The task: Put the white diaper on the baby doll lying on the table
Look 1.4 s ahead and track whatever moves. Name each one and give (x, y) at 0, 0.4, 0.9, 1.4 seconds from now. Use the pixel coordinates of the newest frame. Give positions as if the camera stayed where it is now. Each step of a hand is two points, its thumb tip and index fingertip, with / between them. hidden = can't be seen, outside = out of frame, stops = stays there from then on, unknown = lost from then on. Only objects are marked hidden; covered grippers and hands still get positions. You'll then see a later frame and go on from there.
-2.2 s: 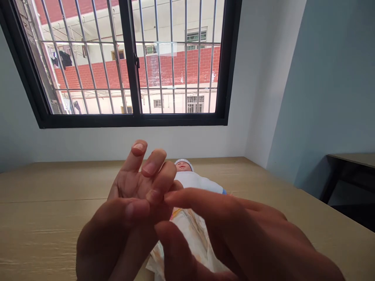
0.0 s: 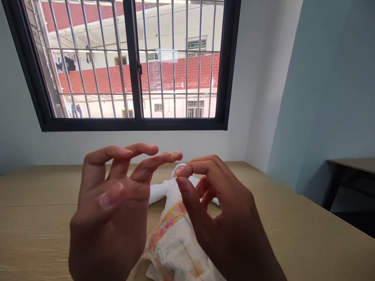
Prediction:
left hand: (130, 175)/(131, 158) (104, 151)/(123, 149) (163, 170)/(136, 155) (180, 182)/(141, 156)

